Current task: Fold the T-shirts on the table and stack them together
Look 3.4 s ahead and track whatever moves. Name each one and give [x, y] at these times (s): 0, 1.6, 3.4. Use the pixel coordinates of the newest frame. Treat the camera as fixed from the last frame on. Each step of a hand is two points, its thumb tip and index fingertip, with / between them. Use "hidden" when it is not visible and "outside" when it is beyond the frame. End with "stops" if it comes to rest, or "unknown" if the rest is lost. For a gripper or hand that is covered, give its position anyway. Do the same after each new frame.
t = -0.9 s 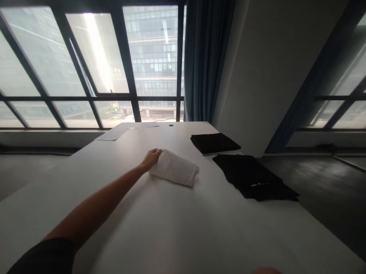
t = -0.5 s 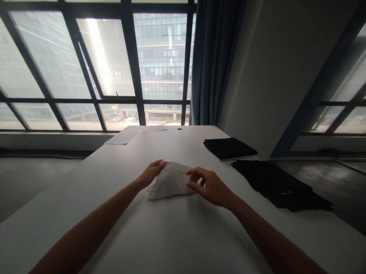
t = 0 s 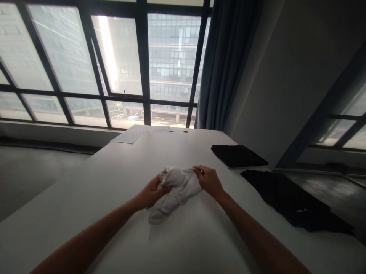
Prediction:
white T-shirt: [176, 189] [155, 182] [89, 188]
black T-shirt with yellow and white print: [300, 205] [300, 205] [171, 180]
left hand: [170, 187]/[171, 177] [121, 181]/[118, 180] [137, 179]/[139, 184]
right hand: [194, 169]/[191, 170] [181, 176]/[180, 175] [212, 159]/[208, 167]

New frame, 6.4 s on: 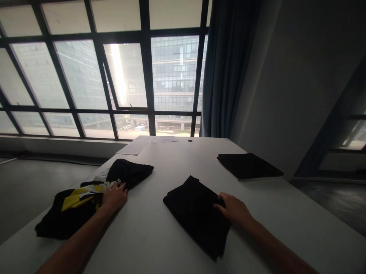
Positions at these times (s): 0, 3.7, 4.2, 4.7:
black T-shirt with yellow and white print: [91, 196] [73, 217] [73, 217] hidden
plain black T-shirt: [198, 213] [90, 186] hidden hidden
black T-shirt with pink lettering: [249, 165] [151, 181] [140, 130] [89, 189]
left hand: [128, 190]/[126, 183] [110, 196]/[110, 187] unknown

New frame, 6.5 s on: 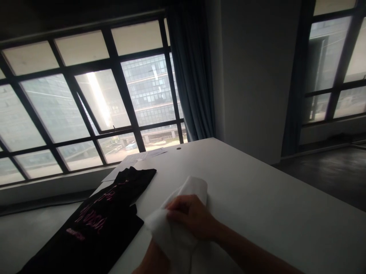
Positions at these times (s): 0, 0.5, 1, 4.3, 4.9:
white T-shirt: [180, 225] [183, 235] [174, 217] [156, 202] [187, 220]
left hand: [175, 238]/[181, 235] [172, 232]/[176, 224] [155, 207]/[156, 208] [90, 202]/[97, 208] [162, 203]/[159, 194]
right hand: [166, 215]/[167, 213] [163, 243]/[161, 236] [182, 190]/[183, 190] [195, 154]/[194, 152] [218, 199]/[215, 196]

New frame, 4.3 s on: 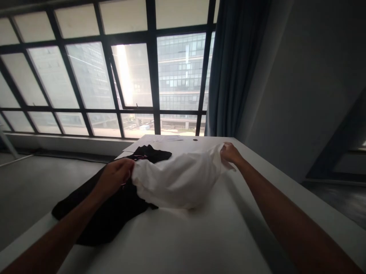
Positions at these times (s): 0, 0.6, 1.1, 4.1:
white T-shirt: [178, 180] [197, 203] [232, 199] [207, 200]
left hand: [134, 162]/[136, 169] [177, 183]/[174, 175] [168, 169]/[164, 172] [163, 174]/[159, 169]
right hand: [221, 148]/[219, 146] [233, 195]/[230, 191] [311, 210]/[305, 209] unknown

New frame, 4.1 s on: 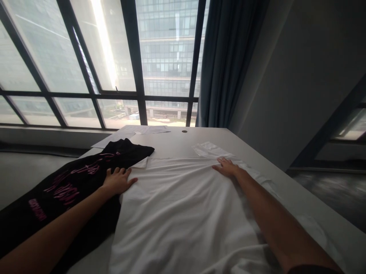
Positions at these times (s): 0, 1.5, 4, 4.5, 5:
white T-shirt: [192, 209] [219, 233] [223, 266] [202, 243] [189, 213]
left hand: [136, 179]/[132, 171] [147, 227]/[138, 192] outside/[106, 272] [90, 246]/[88, 246] unknown

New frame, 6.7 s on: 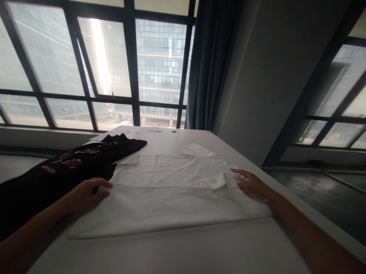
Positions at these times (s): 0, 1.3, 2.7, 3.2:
white T-shirt: [174, 192] [173, 194] [170, 198] [166, 194]
left hand: [111, 192]/[111, 188] [114, 191]/[113, 190] [131, 173]/[132, 164] [124, 156]/[123, 161]
right hand: [240, 184]/[230, 173] [227, 171]/[228, 160] [202, 155]/[202, 155] unknown

